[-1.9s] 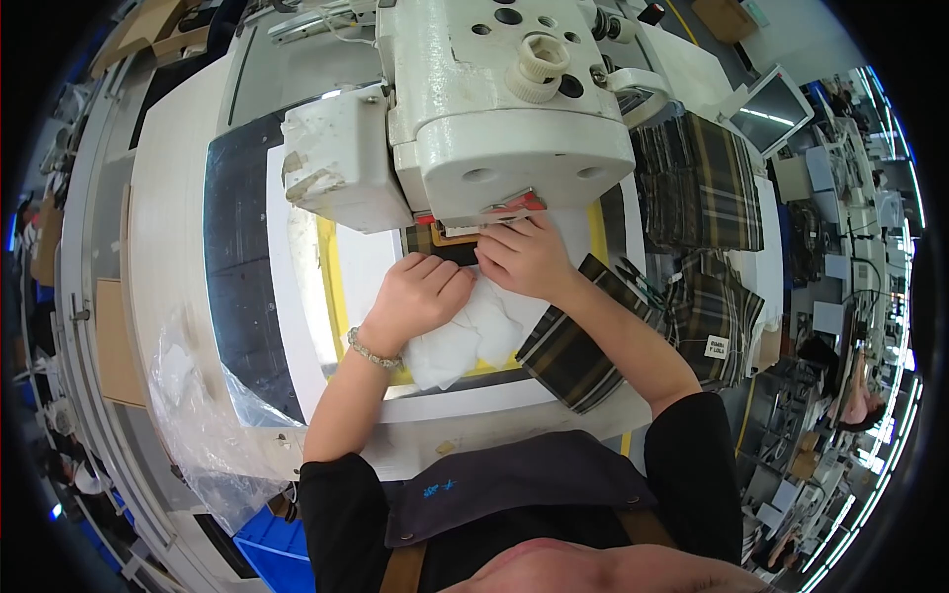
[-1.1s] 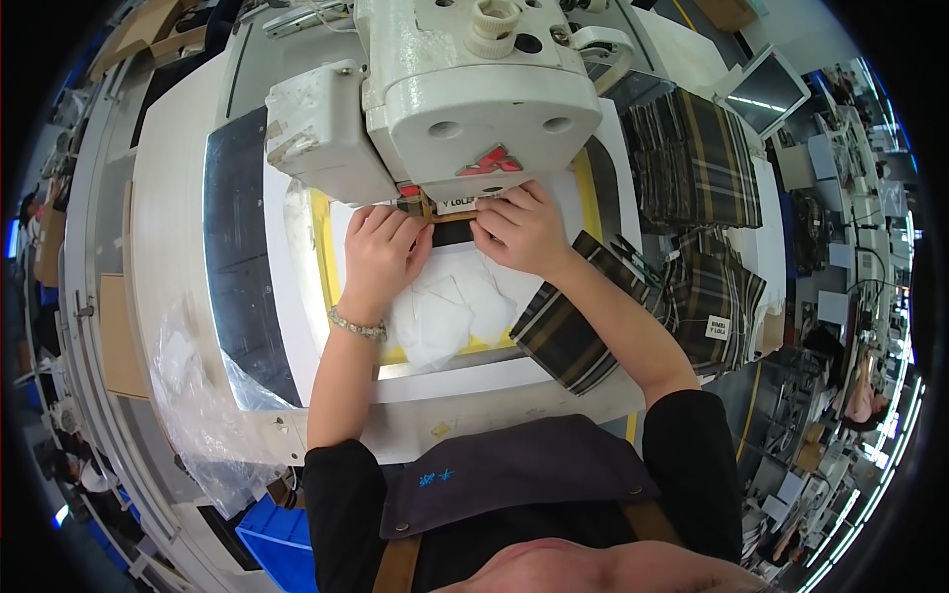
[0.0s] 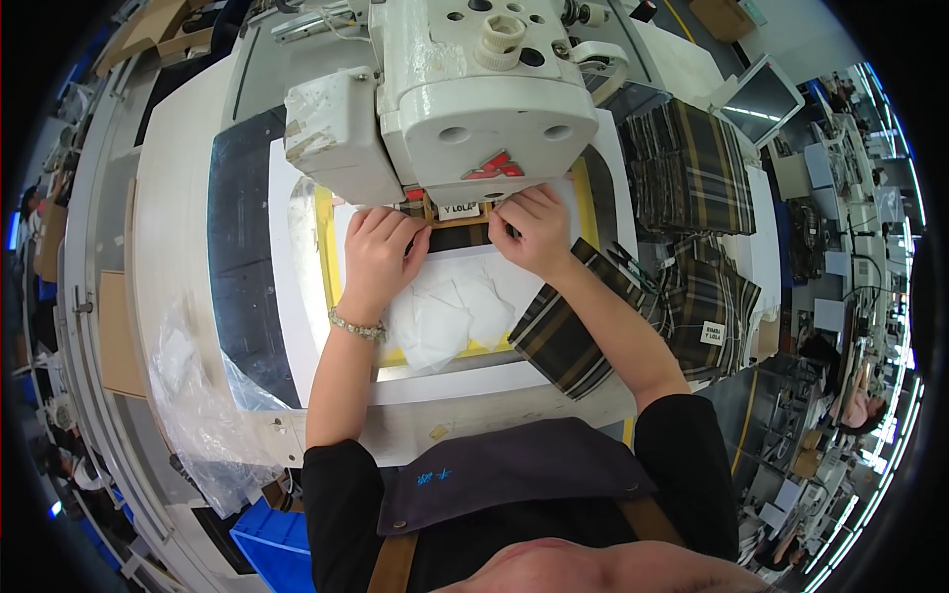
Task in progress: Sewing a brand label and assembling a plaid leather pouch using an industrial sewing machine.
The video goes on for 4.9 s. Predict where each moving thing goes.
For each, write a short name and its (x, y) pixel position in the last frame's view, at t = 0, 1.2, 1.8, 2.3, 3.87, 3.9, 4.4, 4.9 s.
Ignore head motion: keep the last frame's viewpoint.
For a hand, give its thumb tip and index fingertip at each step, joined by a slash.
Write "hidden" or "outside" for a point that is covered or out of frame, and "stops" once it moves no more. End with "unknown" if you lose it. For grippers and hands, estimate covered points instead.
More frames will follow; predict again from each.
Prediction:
plaid fabric piece with brand label: (457, 222) (469, 215) (470, 210) (471, 207) (445, 201) (445, 201) (419, 209) (419, 211)
left hand: (424, 227)/(420, 229) (443, 238)/(446, 207) (442, 212)/(436, 201) (450, 233)/(460, 207) (401, 188)/(385, 167) (398, 192)/(382, 170) (359, 205)/(346, 182) (359, 201)/(353, 184)
right hand: (494, 213)/(505, 218) (601, 198)/(611, 211) (628, 255)/(635, 245) (629, 271)/(640, 256) (755, 150)/(781, 148) (749, 146)/(775, 143) (719, 140)/(743, 126) (725, 140)/(736, 133)

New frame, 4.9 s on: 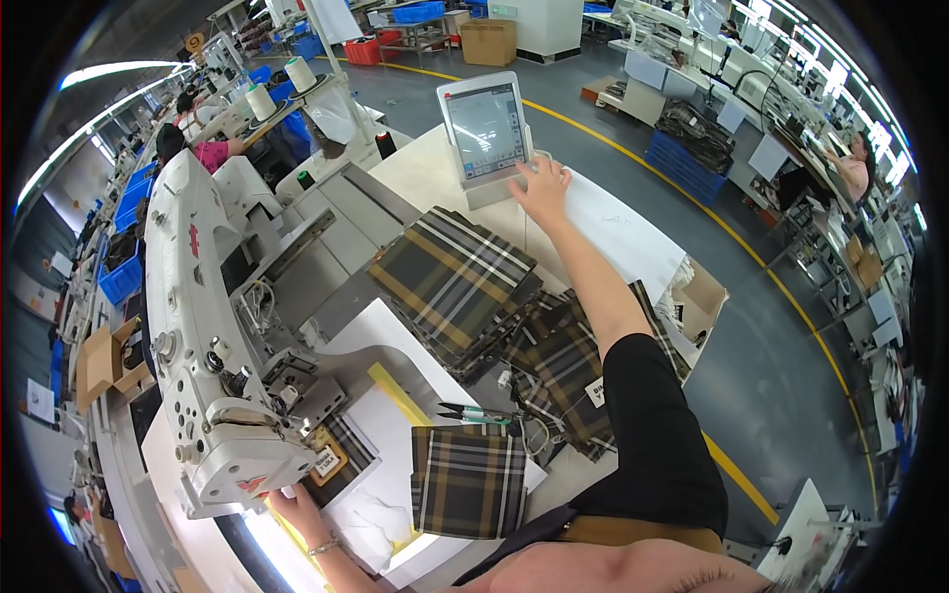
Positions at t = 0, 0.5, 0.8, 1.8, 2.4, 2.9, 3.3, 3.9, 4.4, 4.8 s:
plaid fabric piece with brand label: (335, 460) (334, 460) (336, 455) (350, 427) (347, 426) (346, 432) stops
green-handled thread snips: (466, 412) (466, 412) (466, 412) (466, 412) (466, 412) (475, 403) (471, 382) (383, 463) (348, 457) (343, 454)
left hand: (291, 478)/(281, 469) (290, 477)/(282, 470) (293, 476)/(283, 466) (335, 445)/(321, 433) (341, 460)/(338, 458) (347, 483)/(337, 477) (343, 483)/(337, 481) (336, 480)/(334, 480) (322, 473)/(325, 475) (323, 473)/(326, 474)
right hand: (512, 184)/(515, 165) (514, 183)/(517, 167) (517, 180)/(519, 164) (424, 284)/(395, 294) (330, 436)/(311, 433) (498, 413)/(485, 385) (482, 387)/(482, 376) (378, 473)/(360, 461) (345, 471)/(333, 453) (343, 469)/(336, 450)

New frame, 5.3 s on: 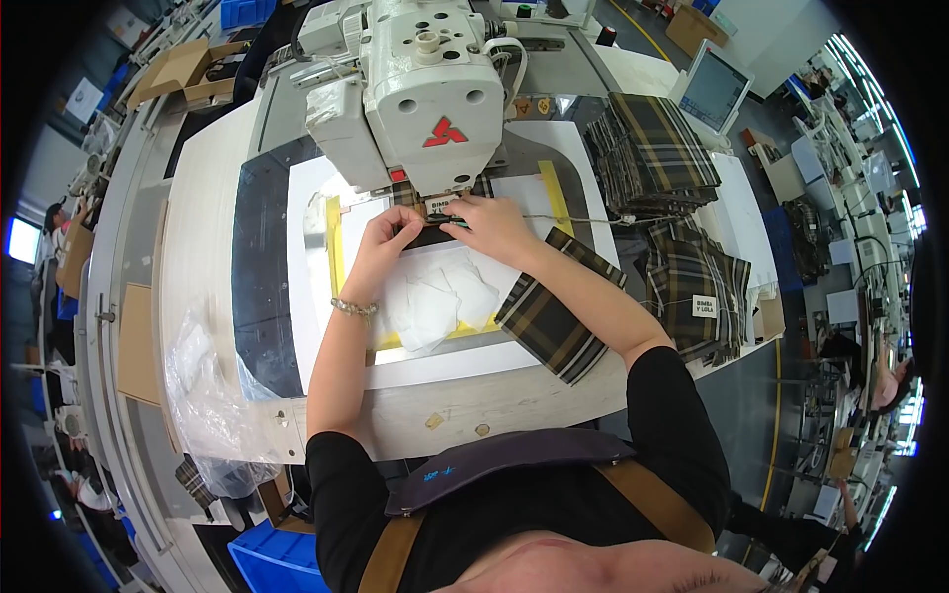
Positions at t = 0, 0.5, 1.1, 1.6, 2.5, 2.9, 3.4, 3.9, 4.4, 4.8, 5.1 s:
green-handled thread snips: (448, 221) (484, 219) (524, 213) (529, 210) (542, 205) (556, 196) (782, 172) (763, 182) (747, 190) (737, 195) (720, 199)
left hand: (419, 223)/(419, 227) (437, 246)/(434, 244) (406, 250)/(420, 244) (404, 249)/(409, 238) (395, 247)/(398, 250) (393, 249)/(400, 251) (401, 242)/(402, 241) (391, 234)/(393, 232) (361, 226)/(362, 223) (342, 220)/(344, 216) (346, 225)/(347, 223)
right hand: (445, 230)/(451, 214) (478, 230)/(483, 214) (512, 219)/(520, 202) (515, 219)/(521, 201) (528, 210)/(532, 192) (543, 197)/(544, 184) (772, 148)/(762, 157) (674, 131)/(682, 114) (707, 130)/(713, 119) (745, 177)/(724, 169) (713, 197)/(712, 186)

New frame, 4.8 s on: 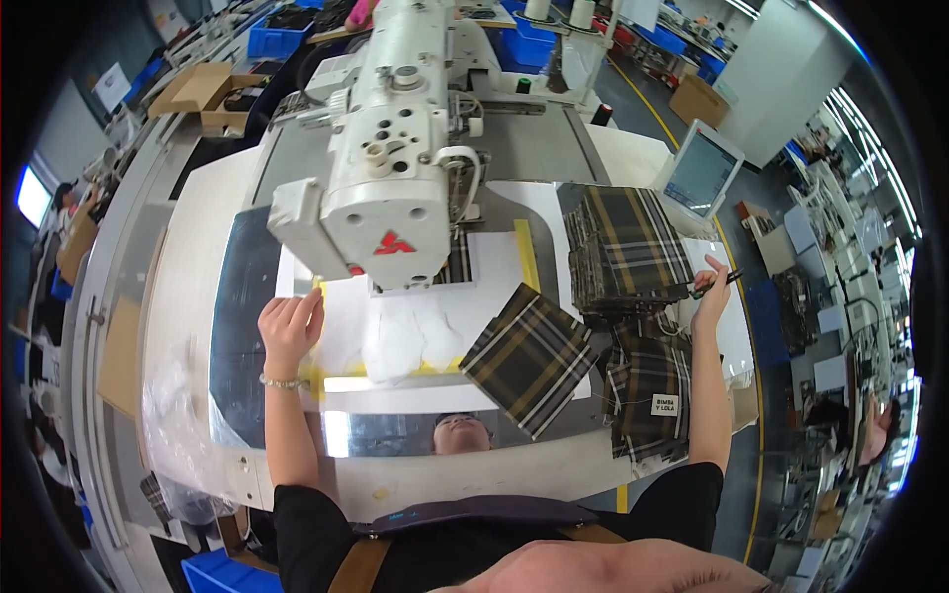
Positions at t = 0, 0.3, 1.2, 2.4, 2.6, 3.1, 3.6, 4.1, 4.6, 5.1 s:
plaid fabric piece with brand label: (449, 264) (449, 264) (449, 264) (449, 264) (449, 264) (434, 308) (439, 307) (431, 333) (438, 333) (429, 330)
green-handled thread snips: (715, 283) (699, 287) (695, 286) (701, 284) (715, 294) (688, 349) (582, 354) (514, 382) (437, 330) (432, 306)
left hand: (316, 296)/(317, 293) (319, 300)/(320, 300) (321, 302)/(321, 298) (356, 334)/(357, 331) (377, 329)/(384, 324) (378, 323)/(381, 323) (388, 322)/(395, 314) (378, 337)/(391, 330) (401, 303)/(409, 299) (402, 293)/(412, 290)
right hand: (725, 264)/(705, 256) (691, 284)/(692, 273) (684, 293)/(686, 276) (694, 277)/(692, 273) (728, 280)/(709, 270) (677, 335)/(657, 336) (568, 357)/(565, 342) (506, 390)/(508, 367) (429, 341)/(437, 323) (424, 321)/(435, 303)

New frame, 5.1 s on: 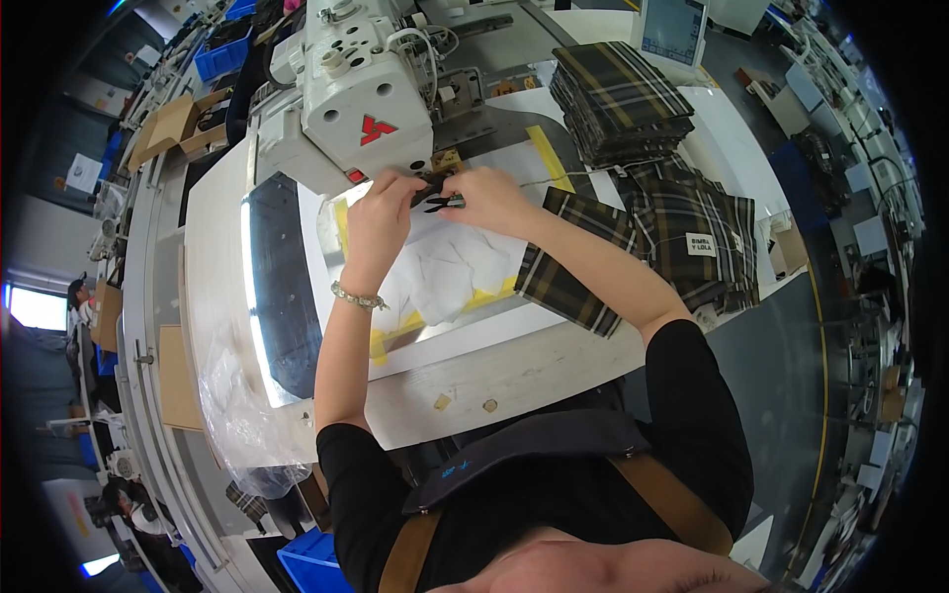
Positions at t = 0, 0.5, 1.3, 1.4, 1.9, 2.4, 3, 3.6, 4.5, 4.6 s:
plaid fabric piece with brand label: (427, 188) (421, 187) (264, 287) (263, 289) (255, 288) (266, 302) (292, 358) (297, 359) (349, 418) (363, 414)
green-handled thread snips: (446, 202) (439, 208) (553, 179) (562, 182) (559, 192) (558, 192) (557, 197) (559, 185) (540, 246) (526, 276)
left hand: (410, 191)/(418, 186) (415, 204)/(424, 200) (235, 339)/(232, 325) (257, 344)/(244, 327) (315, 305)/(289, 288) (317, 316)/(295, 299) (337, 375)/(302, 359) (325, 396)/(295, 369) (409, 407)/(406, 380) (420, 400)/(419, 374)
right hand: (442, 217)/(448, 199) (437, 221)/(443, 208) (542, 193)/(552, 176) (550, 190)/(559, 177) (551, 196)/(557, 183) (549, 199)/(554, 185) (551, 198)/(553, 191) (549, 184)/(550, 183) (537, 247)/(517, 222) (521, 278)/(497, 250)

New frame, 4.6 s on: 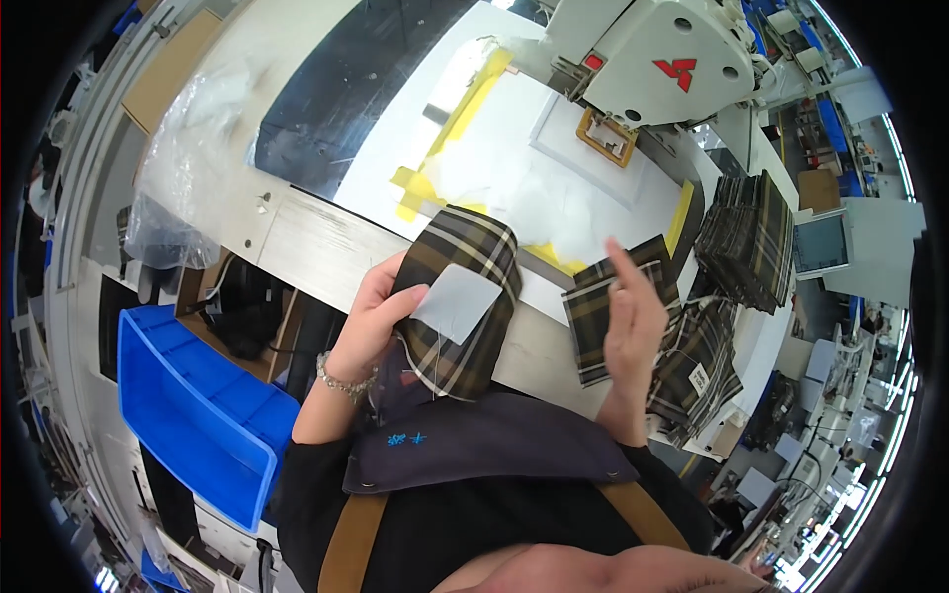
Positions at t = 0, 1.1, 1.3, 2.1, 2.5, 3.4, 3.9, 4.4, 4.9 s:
plaid fabric piece with brand label: (457, 299) (490, 277) (495, 278) stops
green-handled thread snips: (618, 286) (517, 313) (512, 313) (510, 316) (503, 319) stops
left hand: (419, 291)/(437, 265) (485, 325)/(479, 272) (484, 320)/(479, 267) (483, 324)/(480, 268) (485, 327)/(486, 273) (486, 331)/(488, 278) stops
right hand: (615, 284)/(616, 242) (521, 329)/(524, 286) (518, 328)/(516, 287) (521, 330)/(514, 296) (531, 330)/(514, 300) (526, 330)/(515, 304) (538, 334)/(515, 302) (530, 333)/(513, 311) (527, 328)/(514, 303)

